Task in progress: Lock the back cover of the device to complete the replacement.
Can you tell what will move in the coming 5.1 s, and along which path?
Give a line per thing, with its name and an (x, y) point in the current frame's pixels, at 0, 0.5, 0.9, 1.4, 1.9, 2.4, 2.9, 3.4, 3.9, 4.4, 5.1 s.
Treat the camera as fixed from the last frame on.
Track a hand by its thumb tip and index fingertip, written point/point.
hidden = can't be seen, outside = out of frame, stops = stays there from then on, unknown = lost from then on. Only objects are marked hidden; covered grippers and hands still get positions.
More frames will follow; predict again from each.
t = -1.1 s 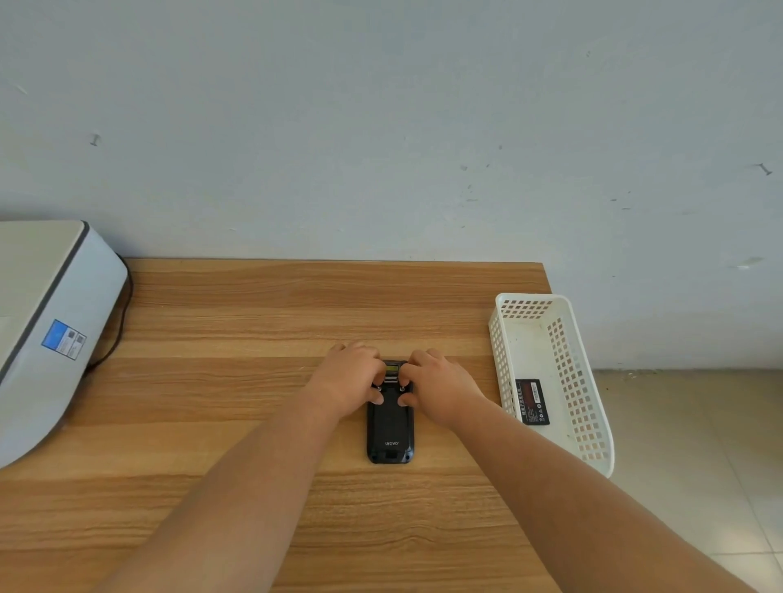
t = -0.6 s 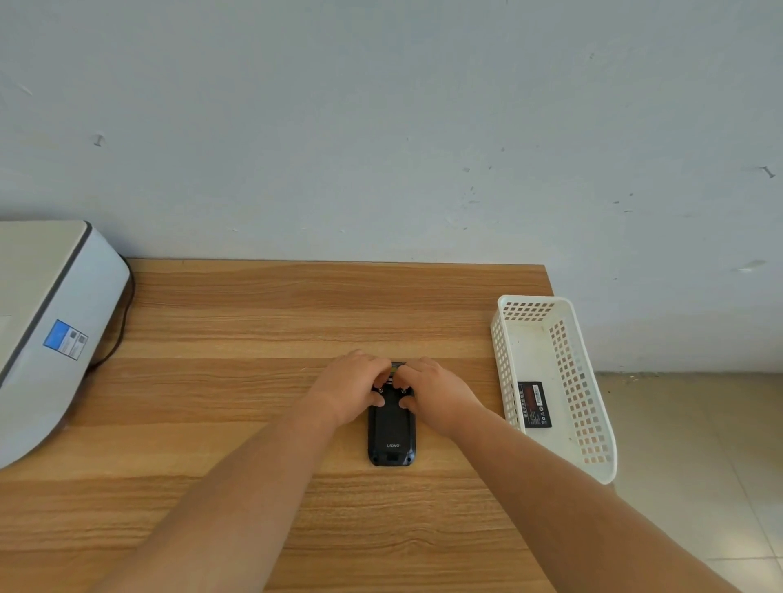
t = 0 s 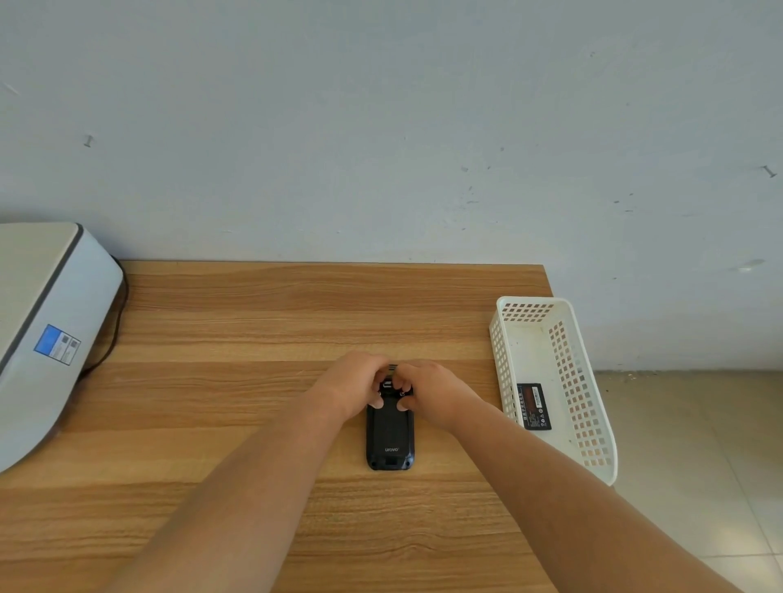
left hand: (378, 401)/(383, 385) (380, 402)/(377, 386) (386, 413)/(374, 399) (382, 410)/(371, 401) (383, 407)/(369, 408) (383, 406)/(367, 411) (382, 396)/(369, 387) (383, 397)/(369, 395) (382, 402)/(369, 396) (382, 429)/(370, 410) (383, 448)/(373, 422)
right hand: (401, 400)/(397, 383) (401, 402)/(397, 386) (400, 402)/(397, 386) (400, 402)/(404, 386) (400, 401)/(407, 386) (400, 402)/(407, 392) (395, 397)/(409, 398) (395, 398)/(412, 399) (400, 406)/(413, 403) (399, 424)/(414, 417) (400, 454)/(411, 433)

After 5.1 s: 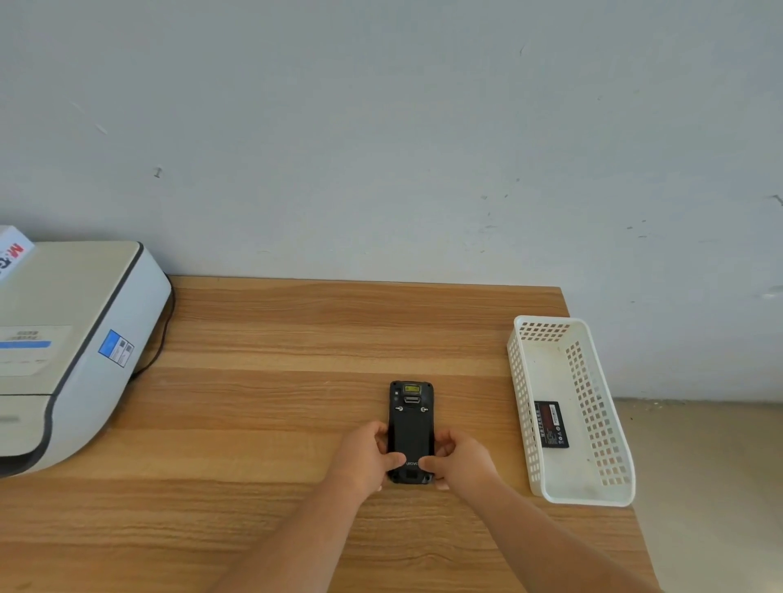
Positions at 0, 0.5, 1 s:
left hand: (404, 457)/(394, 431) (405, 433)/(389, 419) (402, 425)/(389, 421)
right hand: (420, 464)/(430, 444) (419, 435)/(434, 429) (418, 430)/(433, 434)

